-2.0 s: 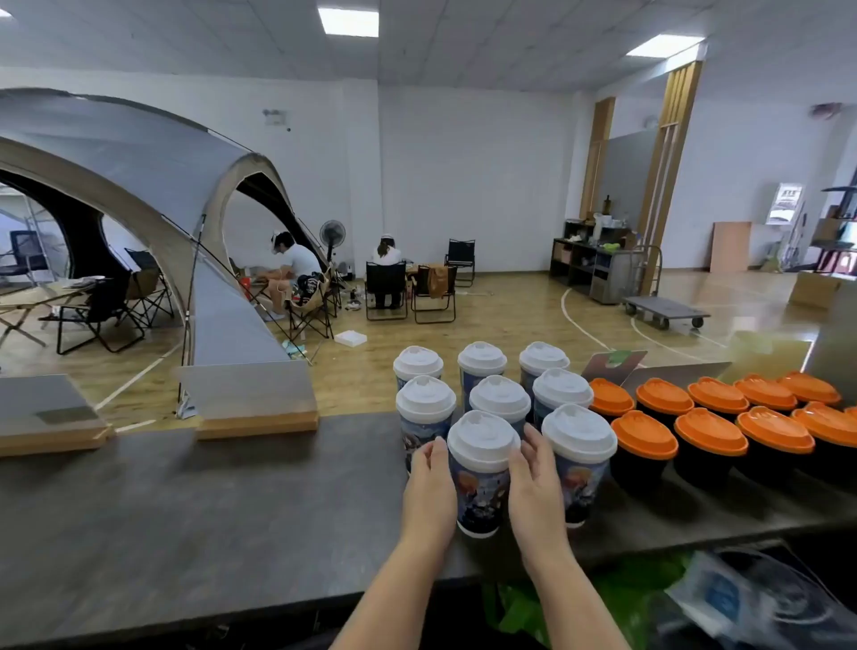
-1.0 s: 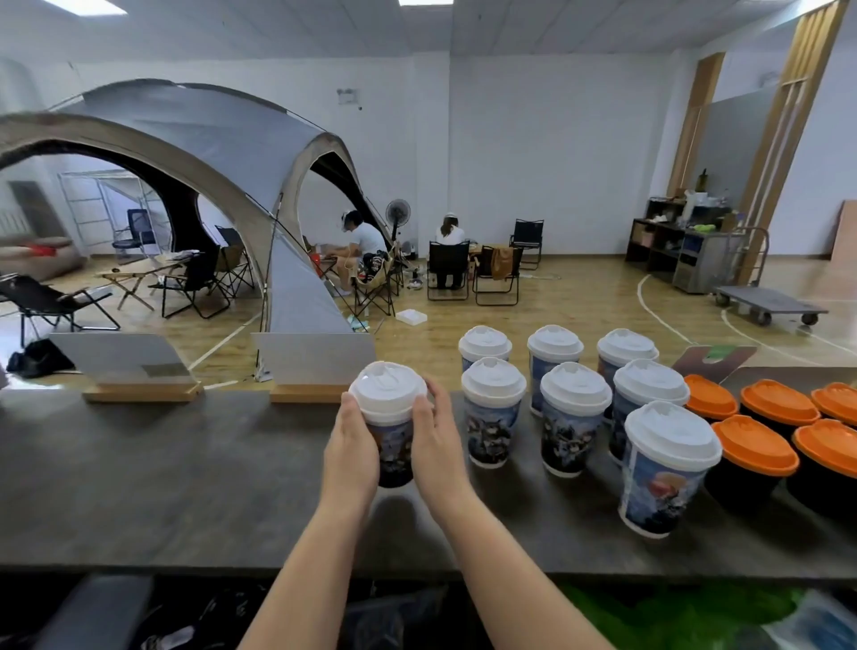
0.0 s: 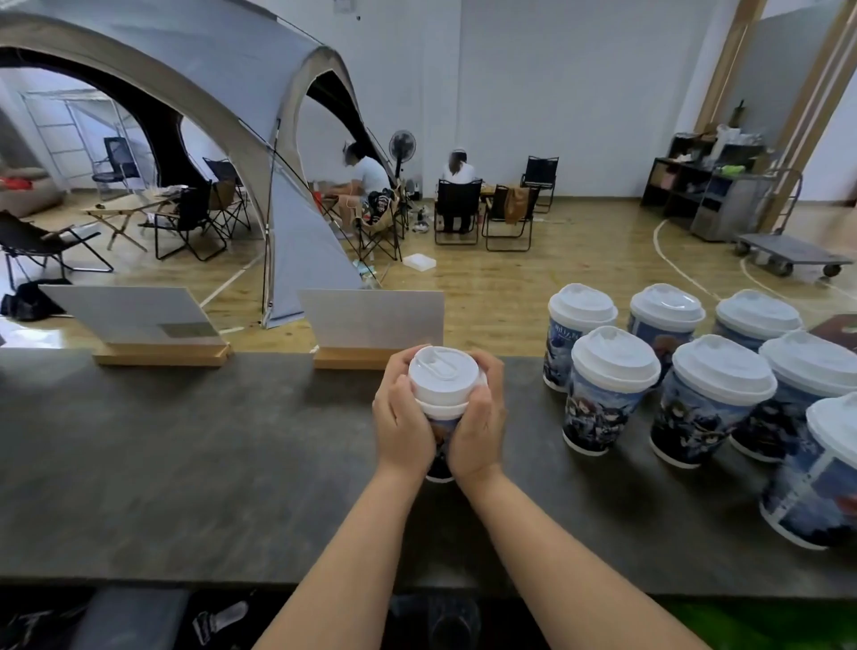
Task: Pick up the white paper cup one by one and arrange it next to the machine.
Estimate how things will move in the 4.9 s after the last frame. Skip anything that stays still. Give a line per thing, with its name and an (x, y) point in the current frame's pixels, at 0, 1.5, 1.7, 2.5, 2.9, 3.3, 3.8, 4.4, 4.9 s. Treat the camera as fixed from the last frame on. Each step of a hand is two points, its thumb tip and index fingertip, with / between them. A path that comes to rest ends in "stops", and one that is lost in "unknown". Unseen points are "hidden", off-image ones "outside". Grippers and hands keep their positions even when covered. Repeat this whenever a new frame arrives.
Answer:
white-lidded printed paper cup: (442, 409) (452, 415) (467, 427) (466, 415) (462, 411) (449, 410) (449, 409) (451, 417) (453, 415)
left hand: (406, 376)/(430, 357) (414, 368)/(443, 356) (412, 362)/(436, 366) (427, 379)/(448, 357) (428, 373)/(452, 355) (412, 376)/(434, 354) (415, 378)/(437, 357) (414, 380)/(438, 356) (418, 372)/(431, 352)
right hand: (479, 378)/(462, 356) (489, 380)/(472, 361) (514, 383)/(498, 370) (500, 383)/(484, 368) (501, 382)/(489, 368) (496, 381)/(484, 365) (490, 383)/(478, 366) (482, 388)/(466, 364) (482, 386)/(475, 358)

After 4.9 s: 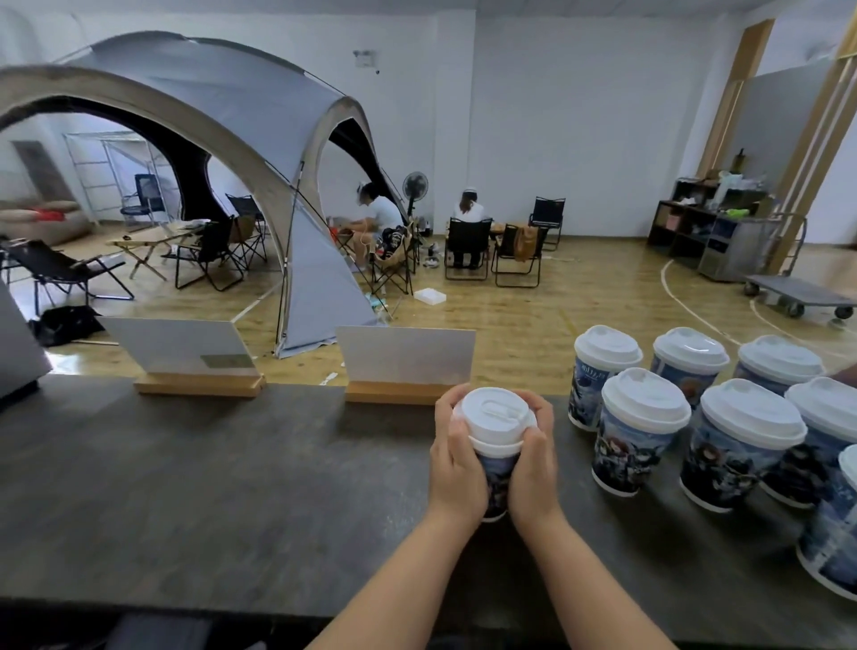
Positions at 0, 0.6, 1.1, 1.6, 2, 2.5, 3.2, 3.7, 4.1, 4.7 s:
white-lidded printed paper cup: (493, 450) (420, 442) (145, 457) outside (10, 380) (31, 364) stops
left hand: (458, 408)/(469, 388) (386, 457)/(388, 427) (100, 486)/(106, 448) outside (26, 412)/outside (42, 396)/(16, 360) outside outside (289, 479)/(322, 489) (610, 381)/(607, 377)
right hand: (520, 423)/(511, 395) (418, 468)/(445, 417) (145, 481)/(179, 420) outside (2, 397)/(42, 360) (22, 383)/(61, 345) (15, 400)/(61, 364) (145, 481)/(116, 488) (478, 549)/(439, 548) (692, 415)/(698, 400)

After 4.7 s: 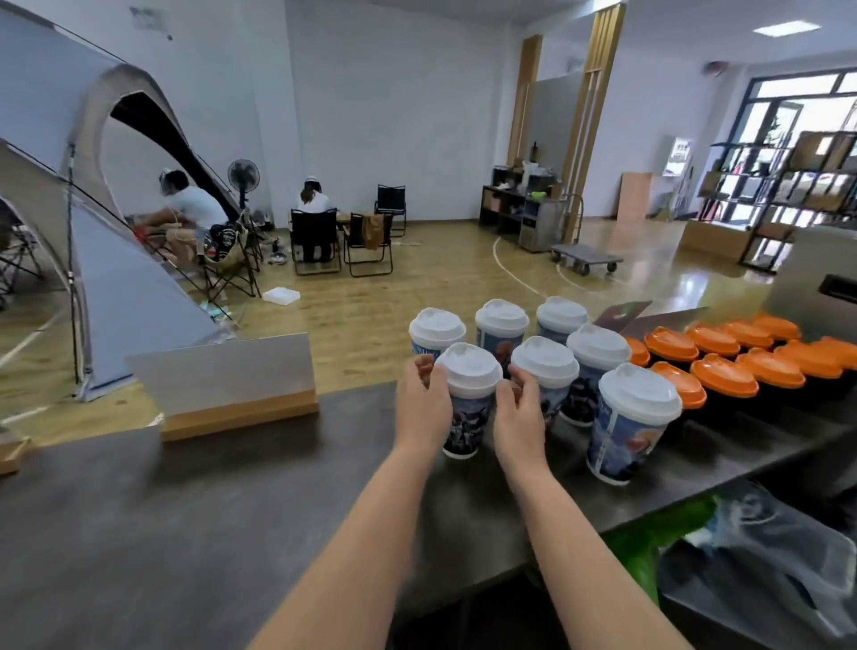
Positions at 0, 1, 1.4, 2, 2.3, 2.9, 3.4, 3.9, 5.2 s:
white-lidded printed paper cup: (467, 399) (229, 459) (212, 469) (213, 482) (225, 470) (225, 473) (225, 470) (217, 476) (217, 483)
left hand: (438, 362)/(437, 358) (158, 422)/(185, 392) (152, 443)/(183, 421) (120, 425)/(168, 425) (161, 439)/(196, 418) (150, 437)/(178, 414) (161, 447)/(191, 419) (162, 461)/(156, 447) (144, 450)/(171, 432)
right hand: (503, 378)/(508, 364) (253, 412)/(246, 406) (234, 423)/(209, 411) (247, 428)/(239, 413) (229, 436)/(220, 412) (258, 424)/(247, 416) (243, 429)/(228, 412) (232, 418)/(207, 416) (226, 420)/(216, 421)

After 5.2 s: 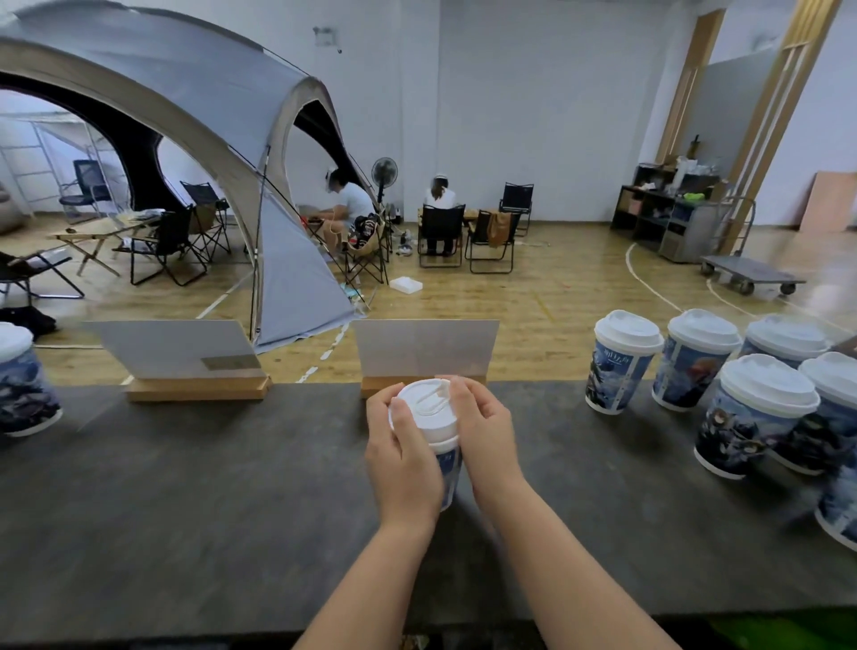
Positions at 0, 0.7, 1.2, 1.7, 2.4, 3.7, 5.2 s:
white-lidded printed paper cup: (433, 441) (428, 447) (428, 446) (429, 452) outside outside outside
left hand: (396, 399)/(411, 387) (381, 416)/(392, 398) (389, 422)/(399, 397) (386, 424)/(386, 398) outside outside (173, 450)/(194, 444)
right hand: (447, 386)/(437, 386) (458, 397)/(433, 389) (459, 416)/(436, 398) (459, 415)/(442, 393) outside outside (289, 423)/(256, 434)

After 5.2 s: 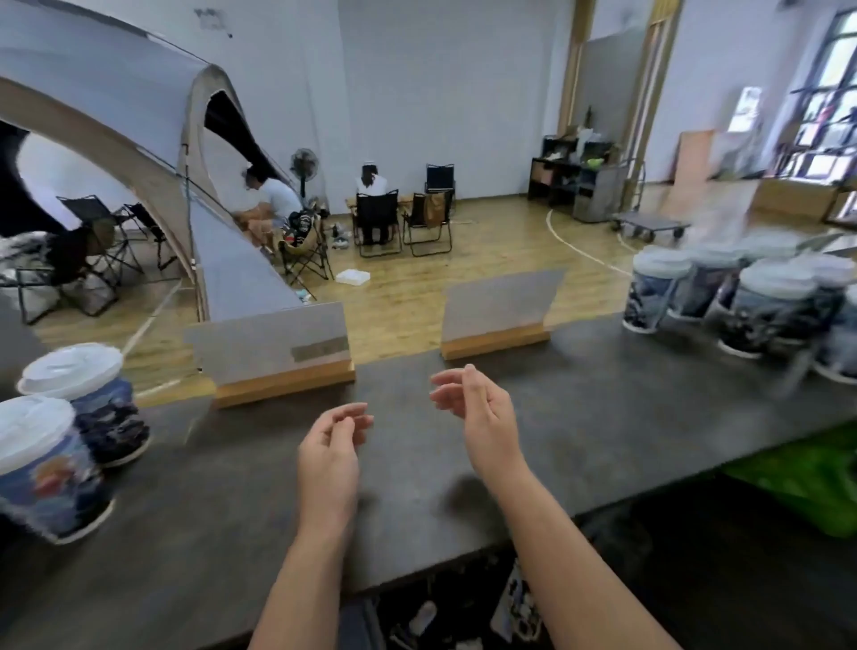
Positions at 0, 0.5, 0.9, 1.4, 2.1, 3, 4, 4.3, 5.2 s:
white-lidded printed paper cup: (653, 290) (653, 290) (655, 288) (641, 295) (508, 373) (476, 377) (482, 373) stops
left hand: (345, 422)/(368, 410) (622, 328)/(647, 328) (653, 253)/(640, 259) (634, 265)/(645, 266) (499, 344)/(499, 327) (459, 348)/(463, 335) (458, 351)/(466, 332) (458, 344)/(463, 326) (462, 344)/(472, 328)
right hand: (467, 367)/(433, 385) (723, 326)/(703, 322) (709, 271)/(701, 270) (704, 262)/(668, 275) (565, 332)/(529, 315) (514, 341)/(487, 329) (514, 336)/(488, 327) (512, 333)/(491, 324) (524, 333)/(503, 321)

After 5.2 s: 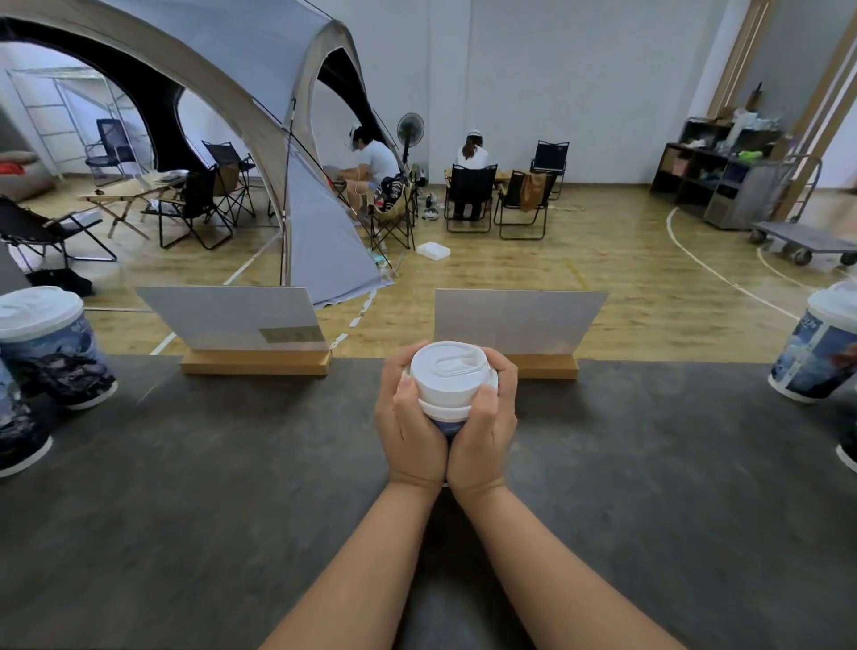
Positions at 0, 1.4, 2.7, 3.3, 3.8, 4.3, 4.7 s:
white-lidded printed paper cup: (450, 406) (453, 420) (125, 444) outside outside outside outside
left hand: (409, 375)/(433, 356) (415, 375)/(435, 352) (98, 451)/(79, 405) outside outside outside outside
right hand: (489, 381)/(474, 356) (492, 358)/(465, 358) (206, 404)/(181, 381) outside outside outside (181, 397)/(156, 393)

